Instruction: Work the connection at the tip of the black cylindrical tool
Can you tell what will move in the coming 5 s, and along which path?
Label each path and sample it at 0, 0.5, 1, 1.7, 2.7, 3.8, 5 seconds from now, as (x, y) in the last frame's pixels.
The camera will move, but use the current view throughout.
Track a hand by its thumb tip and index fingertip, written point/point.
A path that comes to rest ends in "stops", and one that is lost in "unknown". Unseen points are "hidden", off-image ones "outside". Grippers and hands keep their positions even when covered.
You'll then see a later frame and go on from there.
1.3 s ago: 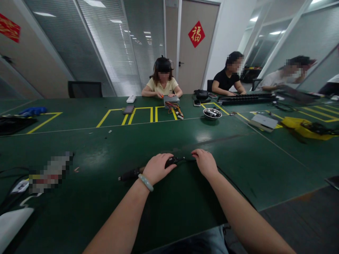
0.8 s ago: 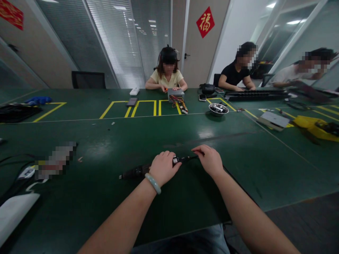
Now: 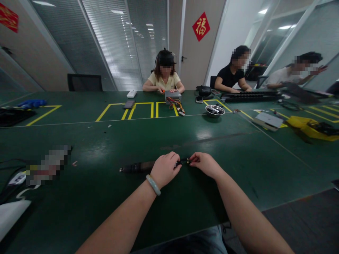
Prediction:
right hand: (191, 165)/(190, 161) (197, 170)/(198, 168) (192, 154)/(192, 154) (191, 160)/(190, 160) (191, 161)/(190, 161) (190, 162)/(189, 162) (188, 164)/(187, 163)

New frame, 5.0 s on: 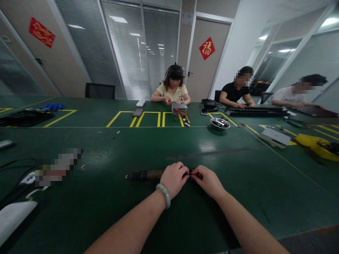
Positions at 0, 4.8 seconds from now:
left hand: (189, 176)/(188, 174) (188, 178)/(187, 165)

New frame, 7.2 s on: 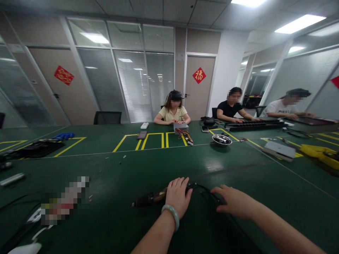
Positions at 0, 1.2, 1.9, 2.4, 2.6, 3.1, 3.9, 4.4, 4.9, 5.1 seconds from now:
black cylindrical corded tool: (162, 195) (164, 196) (163, 196) (164, 200) (163, 203) (164, 202) (164, 200) (165, 200) (164, 204) (164, 204)
left hand: (191, 189)/(189, 179) (192, 193)/(192, 187) (192, 191)/(192, 187) (194, 195)/(193, 194) (195, 198)/(193, 194) (194, 197)/(195, 195) (194, 194)/(195, 192) (194, 194)/(195, 194) (193, 198)/(194, 195) (194, 199)/(194, 197)
right hand: (220, 210)/(212, 193) (200, 196)/(201, 196) (199, 195)/(201, 197) (201, 198)/(202, 199) (201, 199)/(202, 199) (201, 199)/(202, 199) (201, 201)/(201, 201) (201, 202)/(201, 201) (201, 205)/(201, 204) (201, 205)/(201, 204)

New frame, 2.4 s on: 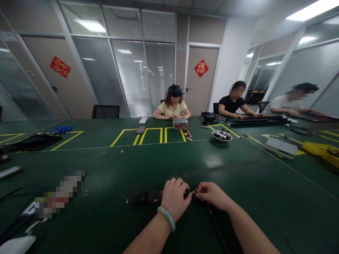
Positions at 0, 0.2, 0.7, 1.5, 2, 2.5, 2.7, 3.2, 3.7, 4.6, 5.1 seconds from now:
right hand: (197, 195)/(198, 195) (197, 196)/(199, 196) (197, 196)/(199, 196) (197, 198)/(198, 198) (197, 199)/(197, 197) (197, 202)/(197, 201) (197, 202)/(197, 200) (194, 197)/(195, 197) (195, 206)/(198, 205) (195, 209)/(198, 207) (196, 202)/(199, 201)

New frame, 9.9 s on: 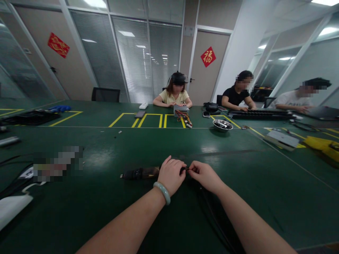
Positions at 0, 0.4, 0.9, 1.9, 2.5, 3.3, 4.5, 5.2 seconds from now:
left hand: (184, 170)/(187, 168) (184, 170)/(186, 167) (184, 168)/(187, 166) (185, 169)/(186, 168) (184, 168)/(185, 167) (187, 179)/(183, 172) (187, 174)/(187, 171) (186, 173)/(186, 170)
right hand: (190, 172)/(191, 174) (190, 171)/(191, 173) (190, 170)/(191, 173) (190, 171)/(190, 173) (190, 170)/(191, 172) (193, 180)/(193, 180) (192, 173)/(193, 174) (192, 174)/(192, 175)

